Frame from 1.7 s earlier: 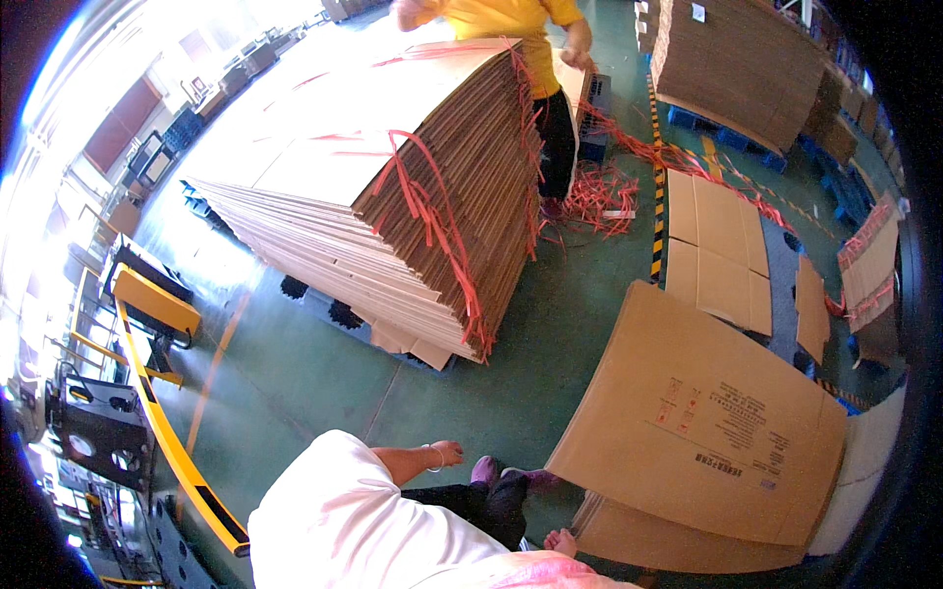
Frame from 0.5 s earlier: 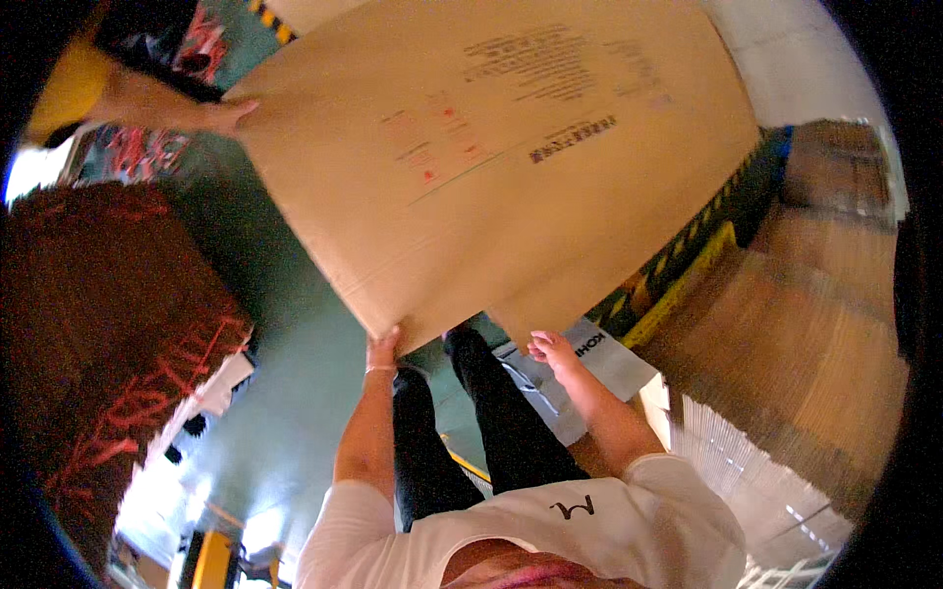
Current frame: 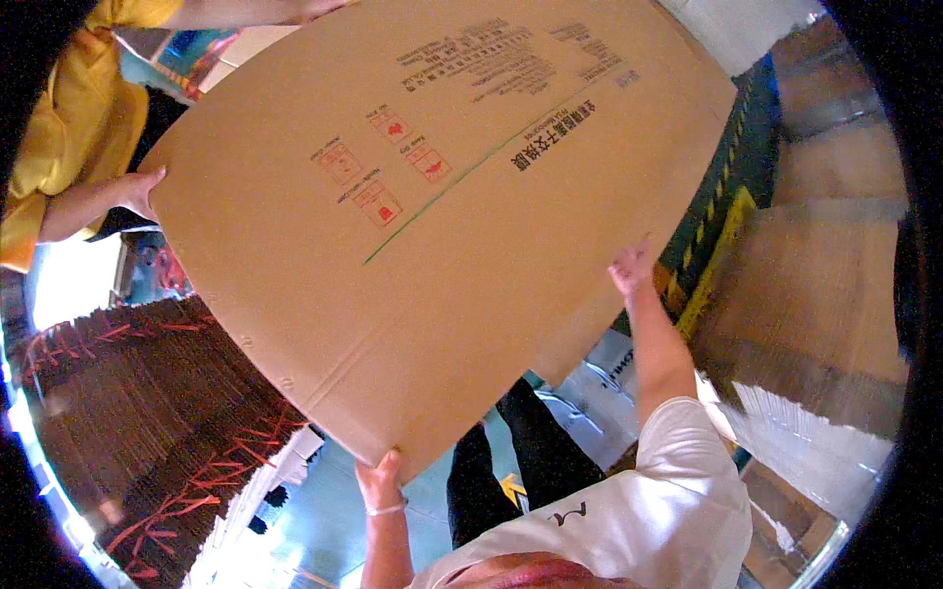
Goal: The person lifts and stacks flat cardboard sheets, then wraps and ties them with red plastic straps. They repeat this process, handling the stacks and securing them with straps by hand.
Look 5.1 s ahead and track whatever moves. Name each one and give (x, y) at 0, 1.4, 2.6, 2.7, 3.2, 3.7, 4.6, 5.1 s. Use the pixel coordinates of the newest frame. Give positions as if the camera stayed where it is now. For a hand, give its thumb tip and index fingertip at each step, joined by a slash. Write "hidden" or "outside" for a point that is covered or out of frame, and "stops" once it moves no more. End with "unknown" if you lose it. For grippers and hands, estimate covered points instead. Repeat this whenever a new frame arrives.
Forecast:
bundle of printed flat cardboard sheets: (435, 206) (193, 369) (93, 310) (96, 310) (91, 310) (103, 315) (105, 339) (109, 354)
right hand: (626, 241)/(617, 243) (606, 232)/(584, 227) (613, 415)/(632, 299) (627, 369)/(635, 258) (273, 33)/(338, 23) (194, 152)/(260, 125) (189, 305)/(256, 235) (183, 327)/(261, 264)

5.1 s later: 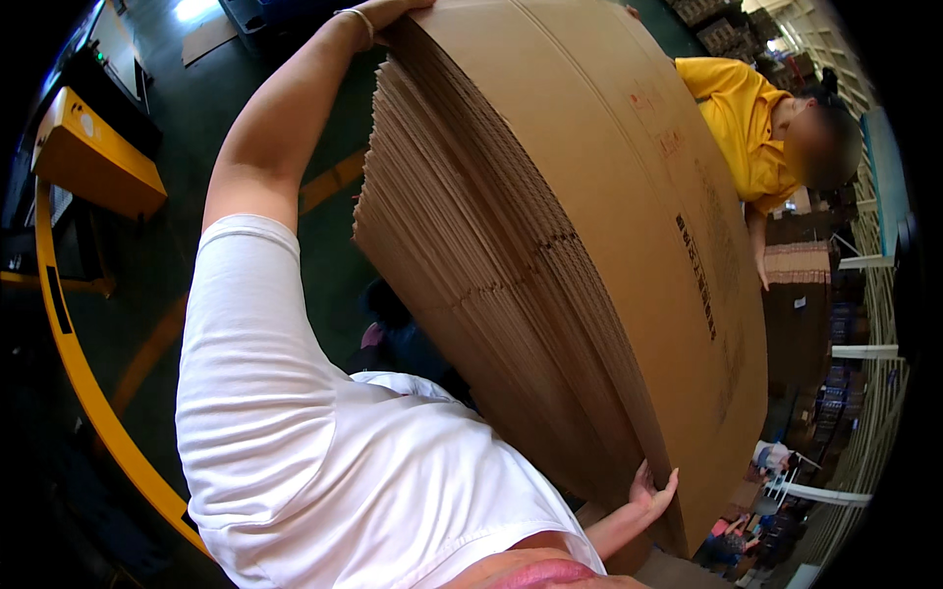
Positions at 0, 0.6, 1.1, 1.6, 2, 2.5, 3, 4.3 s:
bundle of printed flat cardboard sheets: (634, 221) (611, 259) (601, 221) (663, 274) (694, 307) (721, 301) (724, 294) (746, 440)
left hand: (438, 2)/(427, 18) (427, 18)/(418, 27) (417, 19)/(419, 40) (424, 95)/(433, 43) (410, 92)/(426, 52) (411, 67)/(430, 57) (414, 66)/(434, 59) outside
right hand: (681, 470)/(662, 463) (671, 478)/(656, 471) (672, 483)/(658, 474) (686, 485)/(673, 478) (676, 468)/(659, 467) (679, 451)/(658, 454) (687, 434)/(664, 438) (515, 323)/(520, 315)

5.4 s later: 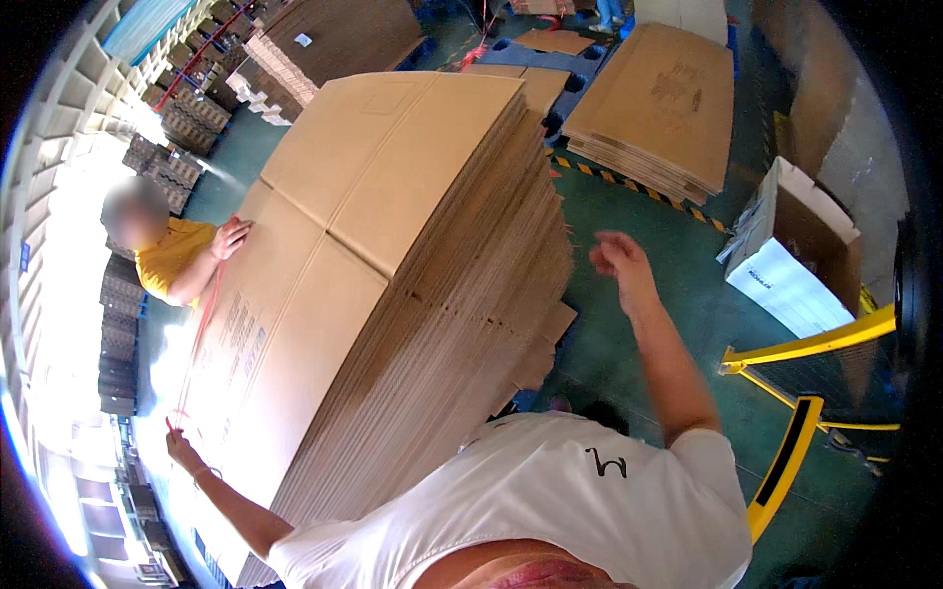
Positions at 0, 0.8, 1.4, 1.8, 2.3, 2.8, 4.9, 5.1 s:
red plastic strap: (177, 420) (181, 299) (281, 166) (427, 176) (460, 156) (427, 120) (444, 151) (444, 145)
left hand: (171, 430)/(180, 431) (197, 259)/(204, 269) (386, 77)/(390, 82) (467, 80)/(466, 83) (466, 92)/(464, 95) (460, 75)/(461, 81) (430, 110)/(433, 103) (436, 108)/(439, 98)
right hand: (608, 241)/(599, 234) (520, 136)/(504, 97) (487, 107)/(473, 110) (484, 123)/(479, 126) (486, 64)/(492, 75) (461, 29)/(445, 33) (475, 82)/(482, 92) (466, 72)/(477, 84)

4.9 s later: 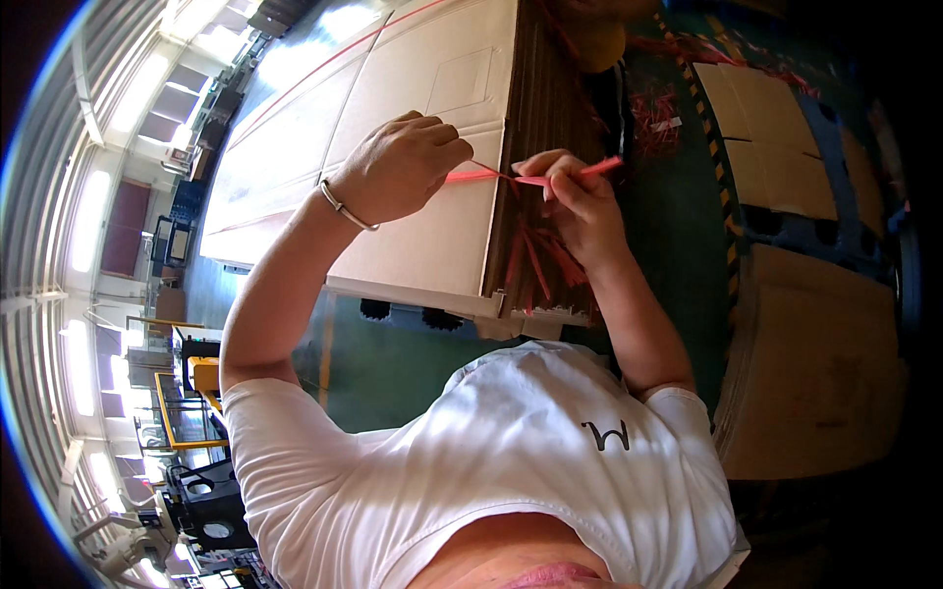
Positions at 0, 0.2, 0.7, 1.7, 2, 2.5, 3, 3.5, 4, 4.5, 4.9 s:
red plastic strap: (504, 177) (502, 176) (533, 87) (517, 178) (513, 185) (514, 181) (517, 170) (395, 192) stops
left hand: (445, 166)/(462, 158) (449, 173)/(470, 161) (523, 177)/(536, 171) (489, 170)/(494, 169) (493, 226)/(499, 220) (510, 167)/(518, 158) (497, 159)/(502, 153) (509, 340)/(522, 303) (542, 310)/(543, 263) (543, 286)/(544, 252) (484, 345)/(471, 288)
right hand: (556, 173)/(552, 191) (553, 152)/(553, 179) (521, 175)/(521, 167) (529, 175)/(533, 177) (528, 198)/(541, 188) (521, 175)/(522, 168) (526, 177)/(537, 176) (616, 185)/(615, 169) (582, 151)/(578, 135) (550, 164)/(557, 142) (525, 199)/(534, 160)

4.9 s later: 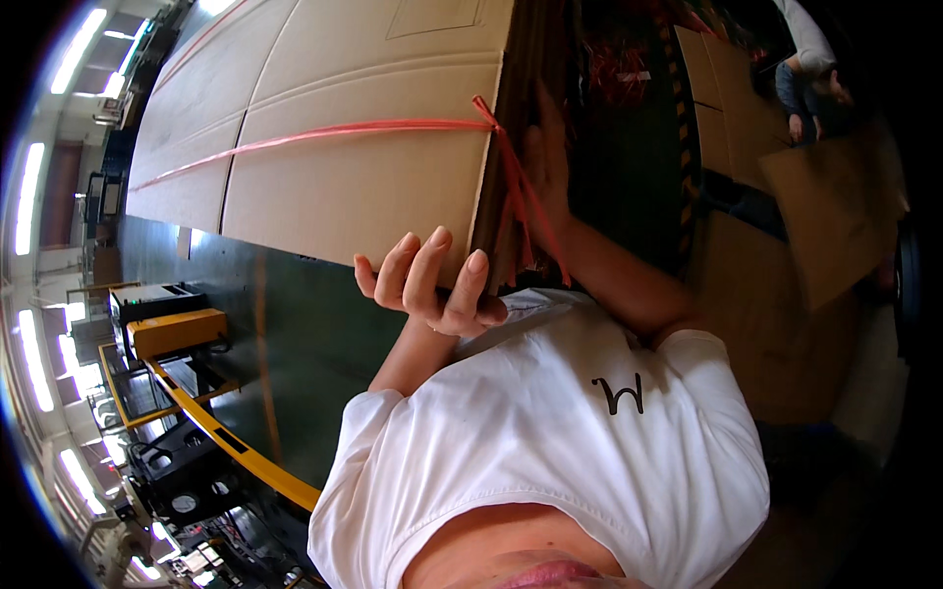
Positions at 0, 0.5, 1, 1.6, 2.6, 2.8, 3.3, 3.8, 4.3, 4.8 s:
red plastic strap: hidden hidden hidden hidden (606, 144) (617, 152) (695, 152) (660, 179) (511, 411) (451, 406)
left hand: (496, 326)/(481, 251) (474, 252)/(451, 197) (501, 351)/(503, 344) (661, 259)/(667, 250) (580, 185)/(576, 185) (579, 217)/(578, 217) (678, 315)/(673, 318) (633, 324)/(626, 325) (337, 425)/(343, 419) (420, 450)/(411, 412)
right hand: (534, 132)/(548, 85) (500, 118)/(516, 76) (560, 281)/(567, 259) (674, 325)/(675, 319) (647, 351)/(639, 355) (661, 346)/(653, 351) (671, 291)/(664, 274) (634, 276)/(636, 266) (631, 382)/(638, 377) (428, 417)/(436, 410)

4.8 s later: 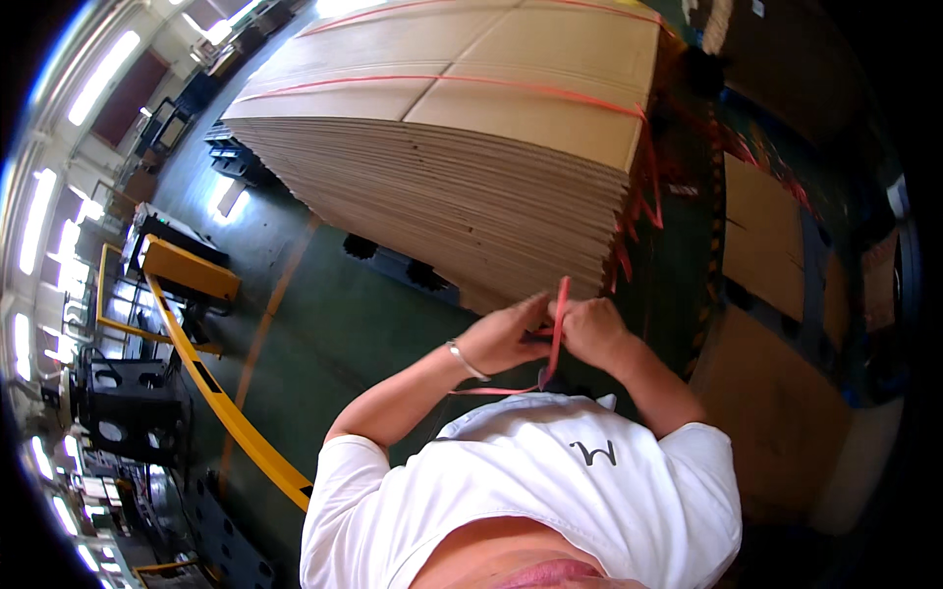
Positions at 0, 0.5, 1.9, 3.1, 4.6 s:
red plastic strap: (556, 342) (409, 234) (286, 98) (416, 64) hidden
left hand: (549, 345)/(558, 302) (211, 236)/(219, 231) (194, 118)/(197, 116) (337, 235)/(341, 240) (584, 357)/(583, 359)
right hand: (557, 323)/(563, 320) (758, 172)/(758, 170) (382, 57)/(388, 56) (352, 301)/(359, 300) (598, 529)/(598, 529)

